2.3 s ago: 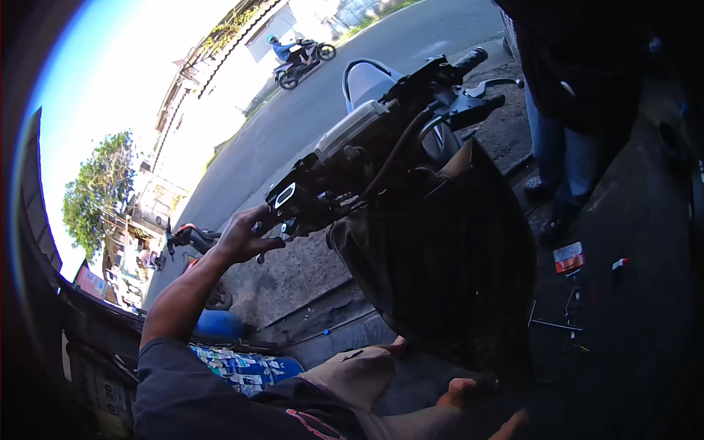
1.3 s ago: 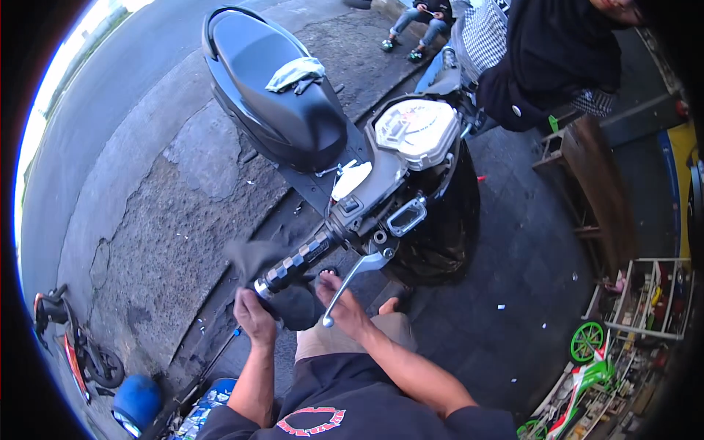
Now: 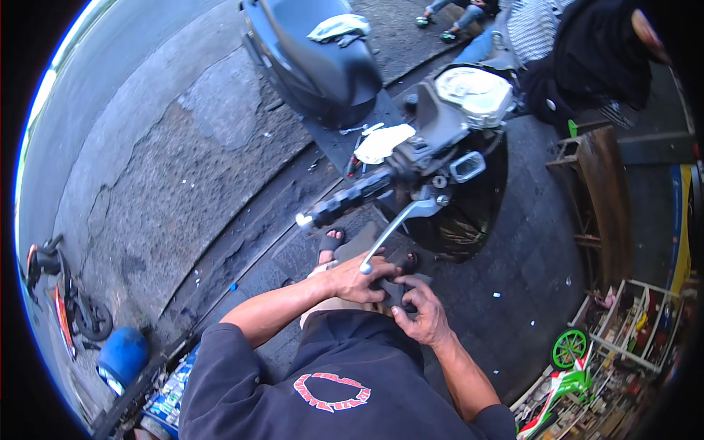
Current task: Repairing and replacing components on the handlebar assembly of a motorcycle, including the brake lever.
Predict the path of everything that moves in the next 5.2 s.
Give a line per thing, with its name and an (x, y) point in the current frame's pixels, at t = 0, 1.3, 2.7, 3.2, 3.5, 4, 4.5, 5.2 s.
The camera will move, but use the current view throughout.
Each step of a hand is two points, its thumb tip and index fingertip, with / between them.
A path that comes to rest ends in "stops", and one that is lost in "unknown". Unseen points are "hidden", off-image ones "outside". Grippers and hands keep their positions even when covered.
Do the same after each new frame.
dark grey cloth: (393, 294) (453, 185) (470, 183) stops
silver brake lever: (394, 225) (394, 225) (394, 225) (467, 228) (466, 218) (477, 232) (471, 229) (468, 197)
left hand: (380, 293)/(397, 272) (369, 134)/(369, 129) (477, 190)/(475, 230) (472, 204)/(467, 226) (469, 204)/(464, 223) (477, 195)/(471, 239) (473, 202)/(470, 227) (480, 183)/(470, 213)
right hand: (398, 309)/(408, 303) (514, 155)/(536, 142) (483, 230)/(497, 225) (462, 315)/(470, 317) (430, 334)/(437, 336) (422, 340)/(422, 343) (408, 353)/(412, 358) (369, 364)/(366, 365)

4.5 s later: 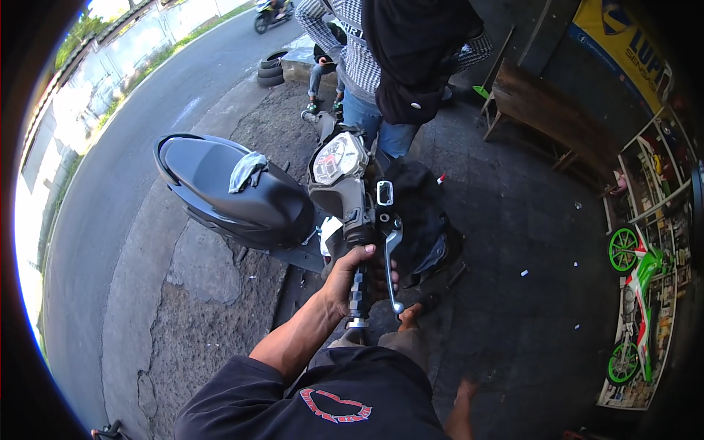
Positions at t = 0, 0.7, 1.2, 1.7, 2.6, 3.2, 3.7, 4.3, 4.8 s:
small metal wrench: hidden hidden hidden hidden hidden hidden hidden (522, 420) (488, 322)
left hand: (371, 247)/(392, 262) (373, 229)/(395, 250) (424, 295)/(418, 288) outside (528, 428)/(524, 424) (528, 435)/(526, 432) outside (520, 419)/(512, 420) (447, 331)/(454, 324)
right hand: (465, 376)/(473, 377) (440, 405)/(440, 408) outside outside outside outside outside (530, 418)/(527, 416) (487, 320)/(482, 325)

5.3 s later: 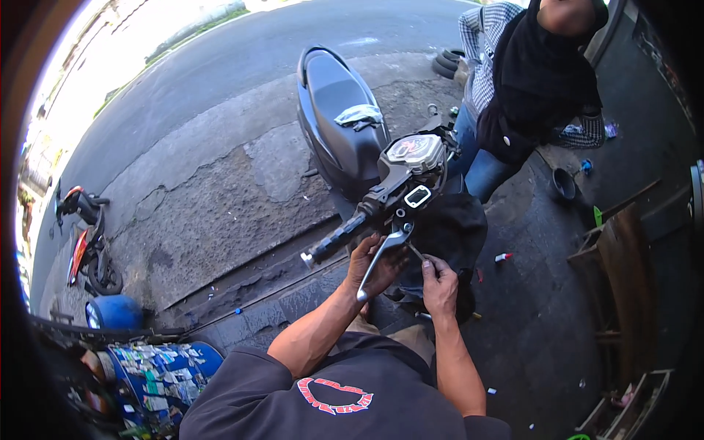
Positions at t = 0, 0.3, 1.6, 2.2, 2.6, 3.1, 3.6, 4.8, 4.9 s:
small metal wrench: (418, 254) (421, 254) (429, 259) (444, 251) (435, 261) (426, 263) (425, 262) (534, 316) (528, 329)
left hand: (379, 237)/(394, 237) (391, 239)/(400, 233) (387, 238)/(407, 230) (386, 237)/(409, 233) (382, 238)/(405, 238) (385, 231)/(402, 236) (388, 230)/(403, 236) (312, 292)/(311, 295) (297, 322)/(293, 317)
right hand: (428, 262)/(426, 258) (425, 261)/(427, 256) (438, 266)/(438, 269) (453, 261)/(449, 260) (444, 271)/(443, 267) (433, 275)/(432, 272) (430, 272)/(430, 268) (528, 323)/(525, 319) (521, 334)/(519, 331)

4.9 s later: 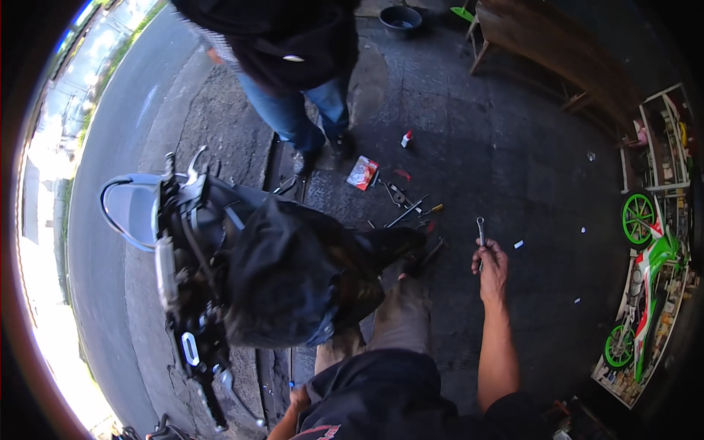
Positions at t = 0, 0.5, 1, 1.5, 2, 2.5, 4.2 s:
small metal wrench: (482, 234) (435, 246) hidden hidden hidden hidden hidden
red and black screwdriver: hidden hidden hidden (269, 273) (271, 271) (263, 304) (137, 414)
left hand: (307, 383)/(302, 381) (312, 389)/(313, 393) (358, 419)/(361, 422) (326, 414)/(334, 416) (347, 427)/(354, 428) (319, 414)/(324, 415) (245, 376)/(265, 393)
right hand: (478, 247)/(473, 245) (435, 253)/(436, 253) (444, 263)/(443, 257) (362, 332)/(362, 328) (285, 269)/(293, 261) (279, 305)/(288, 300) (173, 435)/(167, 387)

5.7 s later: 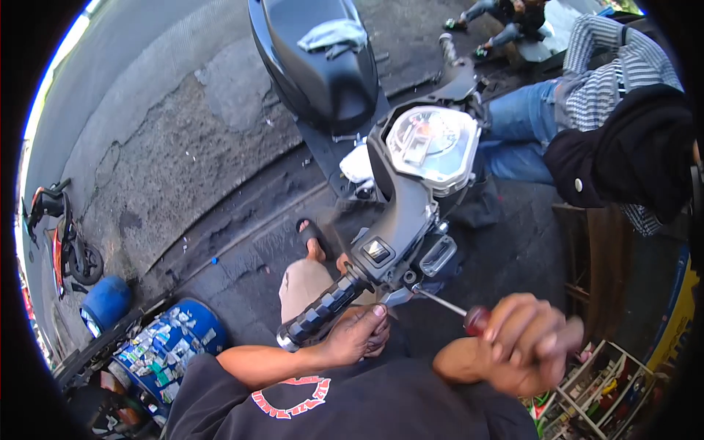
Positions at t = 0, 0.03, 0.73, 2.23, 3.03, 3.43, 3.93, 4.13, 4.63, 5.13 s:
silver brake lever: (389, 302) (390, 300) (387, 299) (368, 338) stops
red and black screwdriver: (480, 321) (483, 320) (470, 342) (478, 311) (498, 300) (494, 299) (480, 324) (493, 302) (479, 318) (485, 317)
left hand: (383, 305)/(378, 332) (382, 304)/(378, 330) (383, 294)/(381, 321) (452, 321)/(477, 278) (467, 312)/(482, 271) (462, 308)/(476, 266) (467, 336)/(486, 284) (467, 326)/(470, 275) (475, 327)/(484, 280) (466, 323)/(484, 278)
right hand: (562, 359)/(545, 340) (570, 356)/(552, 336) (479, 381)/(505, 337) (480, 368)/(509, 332) (502, 342)/(528, 307) (499, 343)/(525, 310) (482, 366)/(512, 325) (493, 351)/(521, 311) (485, 355)/(517, 306) (497, 364)/(517, 330)

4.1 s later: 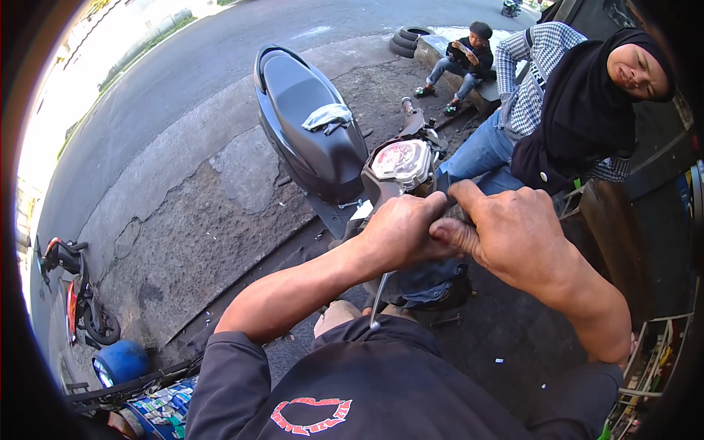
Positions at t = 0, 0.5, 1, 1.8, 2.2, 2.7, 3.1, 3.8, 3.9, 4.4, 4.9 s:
silver brake lever: (381, 289) (381, 289) (381, 289) (381, 289) (381, 289) (381, 289) (381, 289) (384, 285) (384, 285) (384, 284) (403, 287)
red and black screwdriver: (451, 216) (445, 226) (448, 223) (445, 231) (450, 227) (454, 230) (465, 232) (439, 254) (436, 255) (442, 260) (457, 292)
small silver pivot bolt: hidden hidden hidden hidden hidden hidden (416, 253) (419, 250) (417, 252) (421, 250) (452, 266)
left hand: (451, 256)/(440, 220) (452, 246)/(445, 214) (446, 249)/(447, 215) (450, 249)/(447, 212) (456, 256)/(450, 218) (424, 291)/(409, 252) (404, 317)/(375, 275) (391, 255)/(410, 264) (394, 254)/(410, 262) (397, 247)/(412, 257) (416, 267)/(421, 275)
right hand: (453, 227)/(463, 202) (451, 233)/(457, 198) (461, 235)/(457, 202) (470, 231)/(464, 202) (469, 235)/(462, 200) (465, 229)/(470, 200) (495, 216)/(493, 186) (419, 251)/(423, 243) (420, 254)/(423, 244) (427, 255)/(425, 245) (448, 269)/(447, 265)

